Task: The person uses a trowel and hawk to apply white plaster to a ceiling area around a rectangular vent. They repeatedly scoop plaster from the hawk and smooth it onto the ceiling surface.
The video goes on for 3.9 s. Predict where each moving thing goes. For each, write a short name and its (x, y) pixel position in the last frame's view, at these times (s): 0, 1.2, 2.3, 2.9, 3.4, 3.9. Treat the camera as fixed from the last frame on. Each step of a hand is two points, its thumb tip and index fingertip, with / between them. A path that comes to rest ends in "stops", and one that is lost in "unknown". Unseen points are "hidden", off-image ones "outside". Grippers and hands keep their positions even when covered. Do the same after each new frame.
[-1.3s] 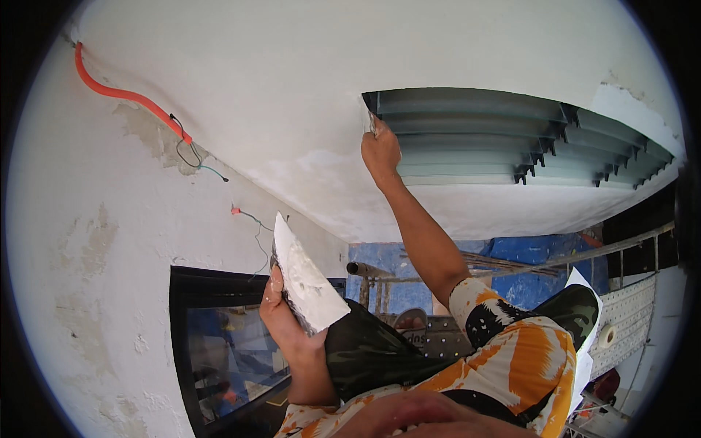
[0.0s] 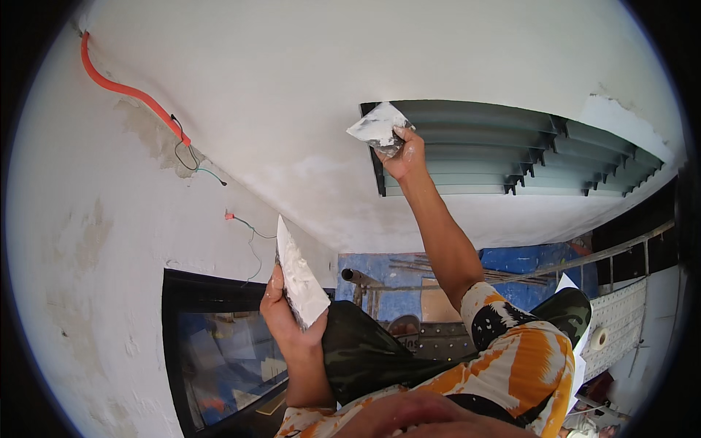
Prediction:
small plaster-smeared metal scraper: (380, 128) (331, 97) (370, 133) (366, 131) (335, 129) (359, 184)
wide plaster-loaded metal blade (hawk): (299, 278) (296, 275) (272, 293) (273, 296) (267, 301) (273, 266)
left hand: (275, 263)/(286, 262) (275, 265)/(285, 260) (245, 287)/(253, 273) (246, 293)/(254, 276) (241, 296)/(247, 286) (254, 266)/(263, 257)
right hand: (399, 130)/(396, 120) (318, 113)/(338, 84) (369, 152)/(369, 133) (372, 155)/(370, 132) (346, 144)/(333, 125) (357, 202)/(352, 186)

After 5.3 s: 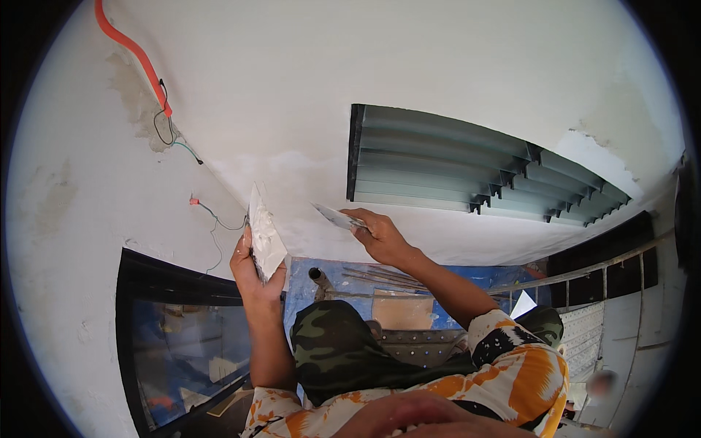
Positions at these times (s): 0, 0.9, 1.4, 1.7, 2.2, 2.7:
small plaster-smeared metal scraper: (341, 218) (431, 180) (392, 202) (340, 244) (570, 139) (444, 84)
wide plaster-loaded metal blade (hawk): (265, 235) (246, 244) (347, 223) (322, 209) (190, 254) (200, 286)
left hand: (243, 229)/(254, 220) (216, 243)/(226, 225) (330, 252)/(336, 225) (307, 222)/(316, 209) (167, 250)/(179, 235) (178, 280)/(190, 268)
right hand: (355, 224)/(342, 212) (443, 180)/(432, 172) (405, 191)/(392, 184) (366, 243)/(344, 221) (563, 145)/(571, 142) (424, 93)/(457, 85)

